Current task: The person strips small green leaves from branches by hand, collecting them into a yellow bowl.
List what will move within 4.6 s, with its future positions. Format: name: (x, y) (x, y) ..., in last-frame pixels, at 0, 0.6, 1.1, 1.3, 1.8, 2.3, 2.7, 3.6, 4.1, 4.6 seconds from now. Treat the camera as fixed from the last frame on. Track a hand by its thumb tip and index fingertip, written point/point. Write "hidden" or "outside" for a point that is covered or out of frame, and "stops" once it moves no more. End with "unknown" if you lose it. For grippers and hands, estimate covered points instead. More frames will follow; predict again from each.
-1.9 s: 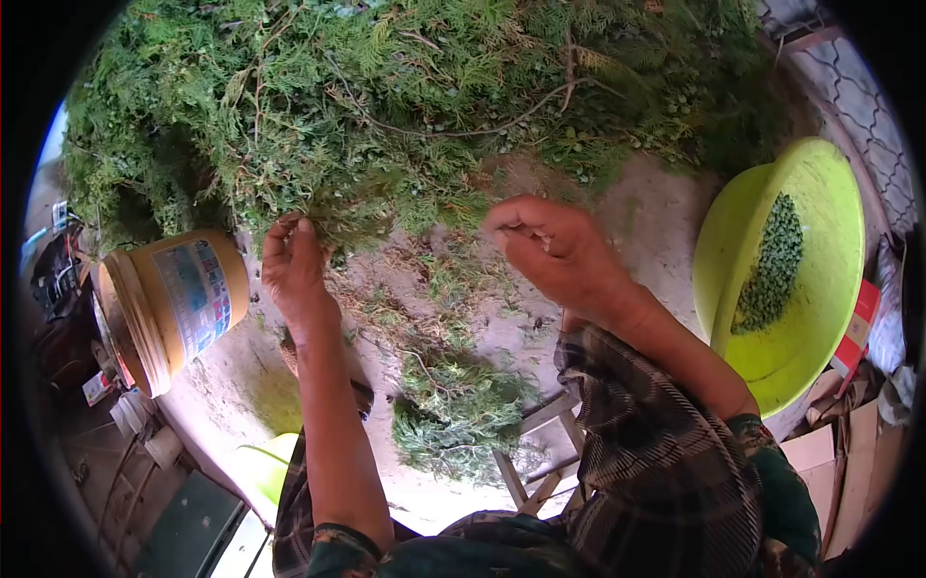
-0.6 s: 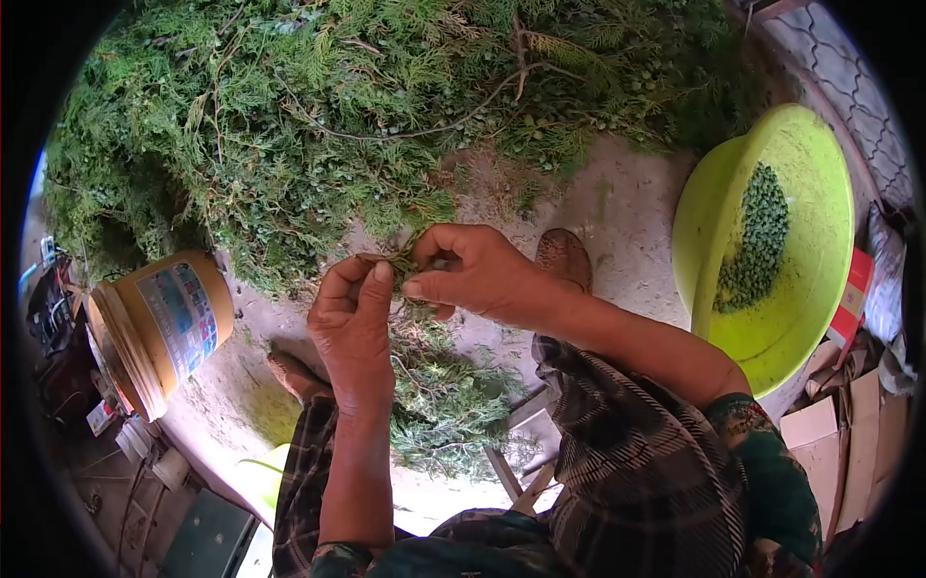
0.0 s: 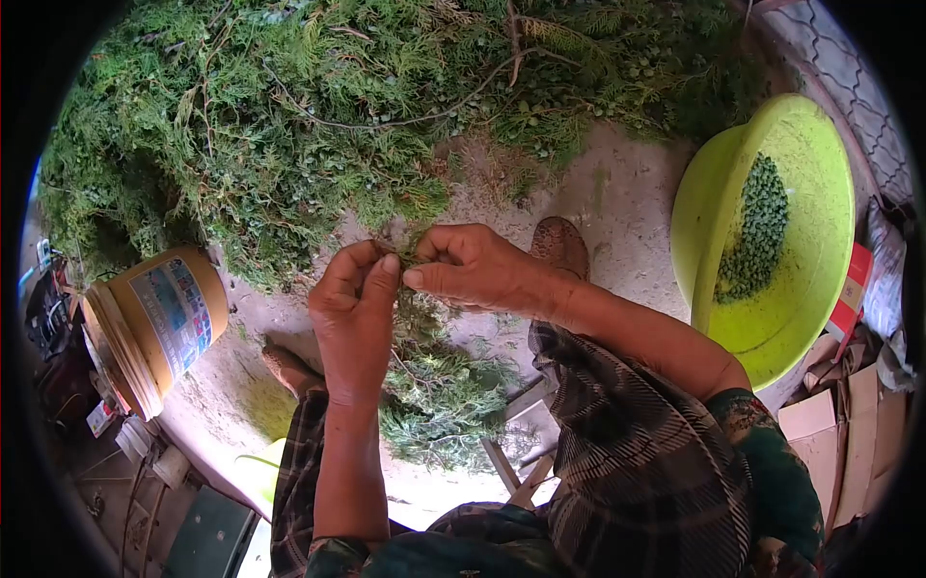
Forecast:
small green cypress sprig: (401, 260) (391, 259) (406, 250) (404, 259) (400, 266) (398, 272) (391, 259) (367, 272) (388, 293) (345, 284)
left hand: (392, 257)/(391, 253) (359, 250)/(357, 245) (379, 250)/(380, 244) (359, 245)/(366, 240) (336, 250)/(339, 240) (347, 246)/(351, 246) (335, 241)/(336, 240) (303, 251)/(304, 250) (324, 254)/(326, 253) (296, 260)/(303, 253)
right hand: (418, 277)/(427, 279) (481, 242)/(470, 278) (428, 251)/(433, 266) (476, 224)/(457, 243) (466, 267)/(465, 257) (428, 290)/(428, 272) (430, 282)/(432, 269) (473, 228)/(465, 236) (437, 256)/(407, 260) (499, 278)/(486, 307)

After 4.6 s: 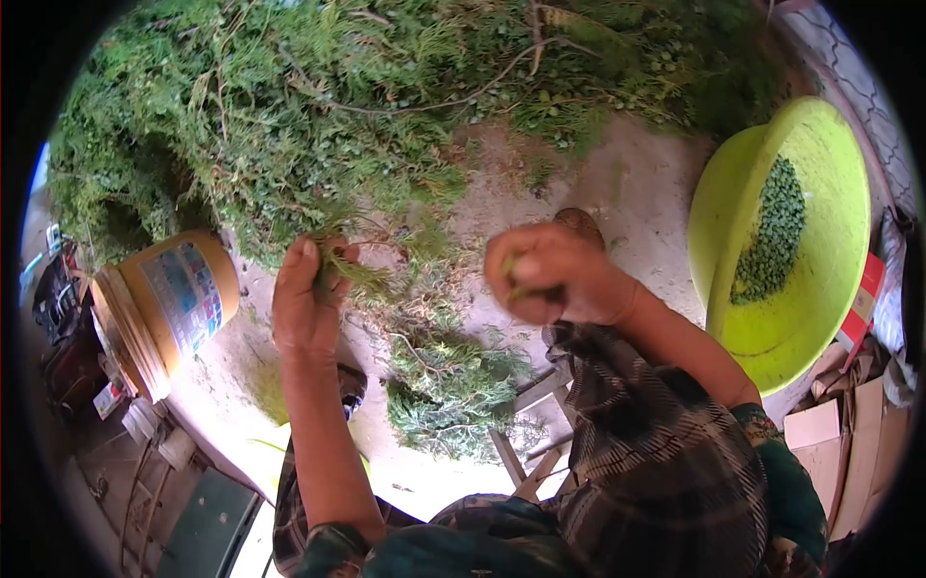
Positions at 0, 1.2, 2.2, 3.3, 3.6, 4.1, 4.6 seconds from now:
small green cypress sprig: (359, 269) (430, 278) hidden hidden hidden hidden hidden
left hand: (310, 243)/(317, 237) (419, 268)/(418, 259) (401, 174)/(375, 173) (405, 232)/(397, 219) (421, 250)/(417, 220) (449, 261)/(443, 251) (361, 193)/(359, 197)
right hand: (518, 267)/(503, 296) (441, 284)/(445, 283) (469, 250)/(479, 272) (421, 232)/(420, 246) (428, 216)/(422, 229) (455, 228)/(458, 241) (462, 218)/(466, 238)

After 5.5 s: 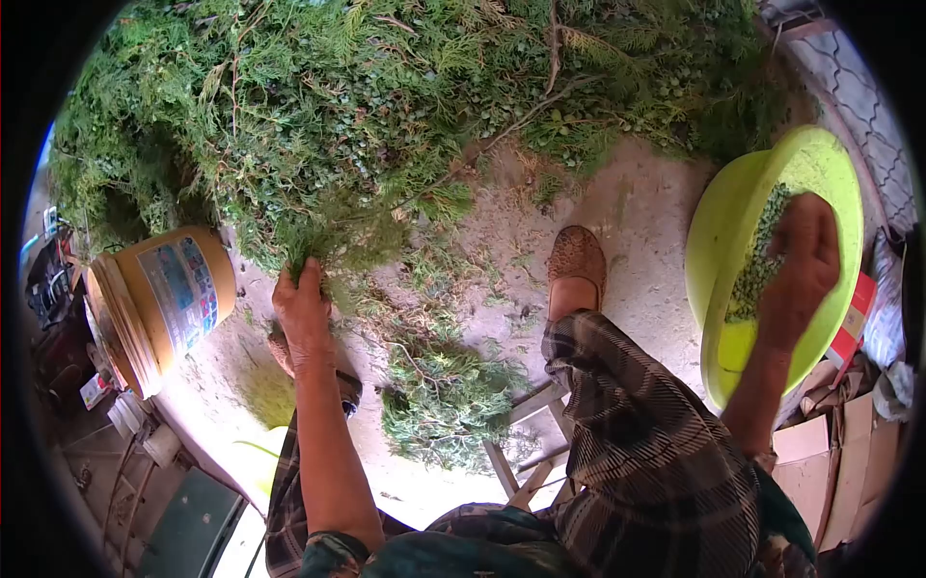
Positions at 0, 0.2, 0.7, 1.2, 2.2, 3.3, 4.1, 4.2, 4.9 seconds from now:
long curved bare twig: (470, 153) (470, 153) (470, 153) (479, 124) (419, 391) (430, 390) (438, 387) (438, 387) hidden
bushy cypress branch with green cones: (333, 243) (344, 257) (290, 269) (251, 274) (221, 268) (260, 262) (360, 274) (366, 271) (378, 297)
left hand: (309, 254)/(313, 259) (319, 269)/(321, 265) (269, 282)/(266, 290) (226, 298)/(238, 291) (201, 301)/(214, 317) (249, 293)/(271, 297) (347, 307)/(340, 302) (360, 310)/(354, 309) (354, 330)/(332, 316)
right hand: (796, 204)/(788, 193) (789, 246)/(801, 222) (456, 217)/(436, 199) (514, 155)/(492, 119) (459, 413)/(425, 405) (461, 423)/(456, 415) (398, 272)/(393, 193) (400, 266)/(398, 189) (430, 231)/(423, 233)

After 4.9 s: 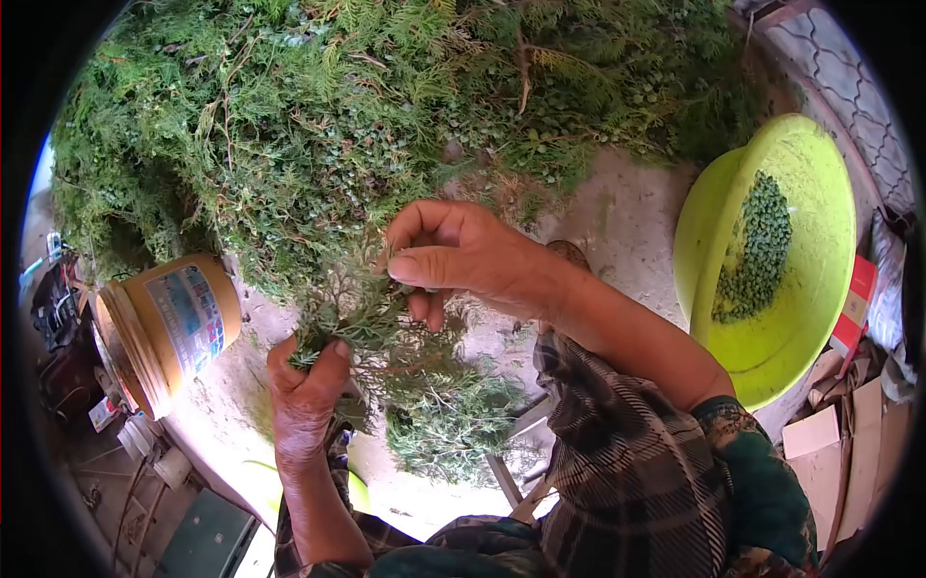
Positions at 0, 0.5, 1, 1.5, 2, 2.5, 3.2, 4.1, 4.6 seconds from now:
bushy cypress branch with green cones: (362, 321) (371, 328) (376, 321) (373, 326) (380, 333) (387, 339) (395, 332) (375, 355) (394, 337)
left hand: (345, 351)/(325, 339) (340, 350)/(336, 349) (354, 340)/(345, 341) (340, 341)/(328, 328) (346, 351)/(329, 326) (363, 353)/(351, 343) (374, 346)/(368, 349) (340, 368)/(341, 346) (338, 348)/(361, 342)
right hand: (397, 262)/(395, 262) (477, 174)/(466, 179) (398, 297)/(400, 258) (441, 243)/(439, 238) (480, 172)/(476, 197) (404, 312)/(409, 272) (410, 289)/(432, 277) (474, 275)/(449, 293) (466, 277)/(437, 307)

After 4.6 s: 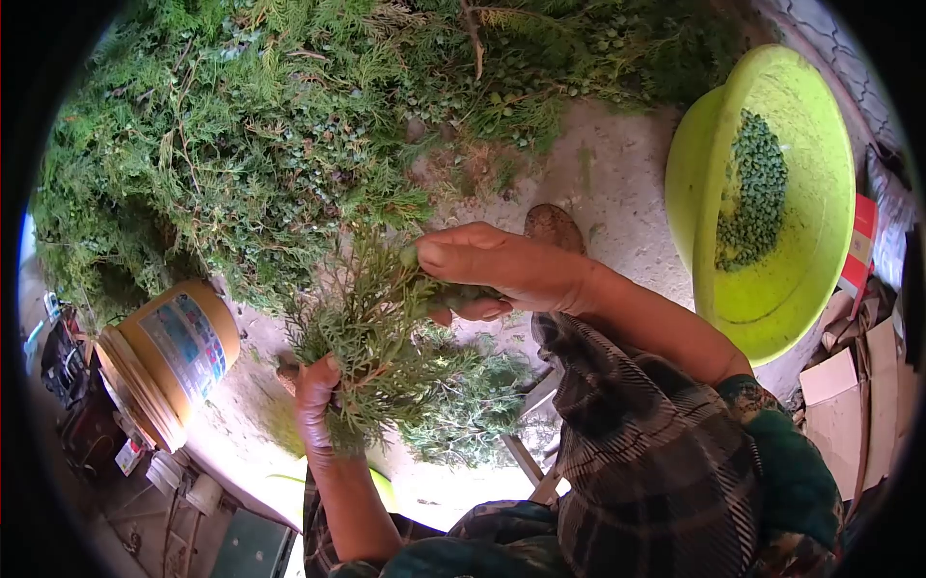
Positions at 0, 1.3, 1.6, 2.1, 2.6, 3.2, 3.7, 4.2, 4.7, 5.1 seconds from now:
bushy cypress branch with green cones: (369, 335) (384, 346) (370, 334) (363, 309) (383, 302) (371, 312) (364, 303) (369, 303) (384, 314) (383, 312)
left hand: (319, 354)/(343, 343) (375, 359)/(363, 341) (349, 365)/(341, 357) (364, 337)/(368, 332) (388, 323)/(397, 323) (346, 339)/(348, 336) (367, 324)/(379, 329) (371, 321)/(375, 308) (379, 328)/(389, 325) (386, 336)/(384, 311)
right hand: (425, 261)/(405, 297) (413, 307)/(410, 278) (466, 235)/(455, 216) (422, 321)/(416, 285) (416, 334)/(420, 301) (462, 248)/(464, 264) (396, 299)/(382, 277) (406, 310)/(414, 293) (432, 251)/(428, 274) (394, 314)/(383, 286)

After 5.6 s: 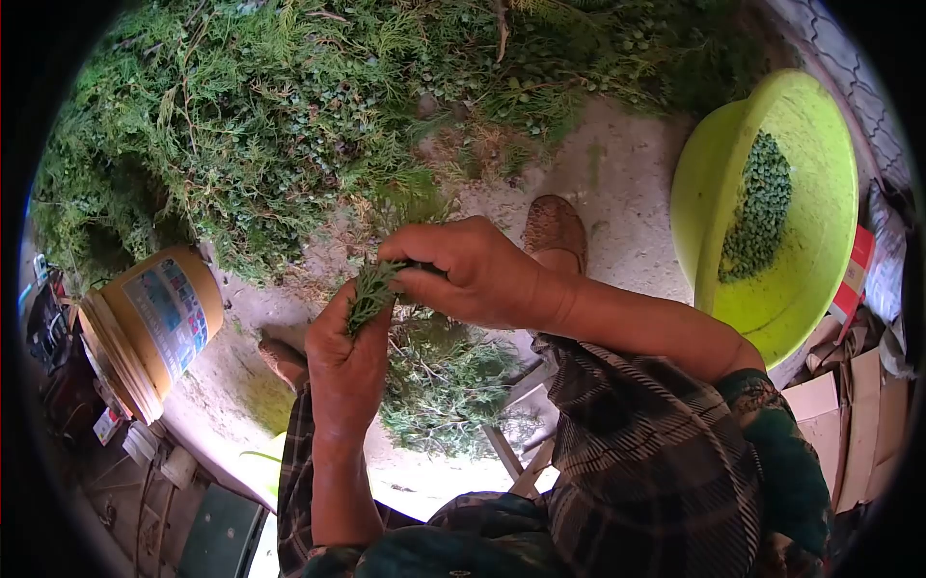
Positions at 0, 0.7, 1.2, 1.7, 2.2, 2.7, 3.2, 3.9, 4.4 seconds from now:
bushy cypress branch with green cones: (383, 282) (367, 272) (370, 288) (323, 268) (328, 272) (387, 262) (370, 270) (362, 270) (347, 276)
left hand: (384, 299)/(394, 288) (352, 275)/(364, 283) (337, 284)/(348, 292) (308, 294)/(308, 286) (304, 310)/(305, 297) (362, 288)/(366, 277) (379, 309)/(374, 314) (388, 304)/(371, 290) (354, 307)/(328, 281)
right hand: (395, 285)/(387, 265) (405, 284)/(417, 280) (453, 238)/(445, 242) (510, 138)/(457, 163) (807, 194)/(803, 163) (534, 251)/(532, 185) (467, 319)/(426, 232) (417, 305)/(416, 284) (455, 198)/(433, 246)

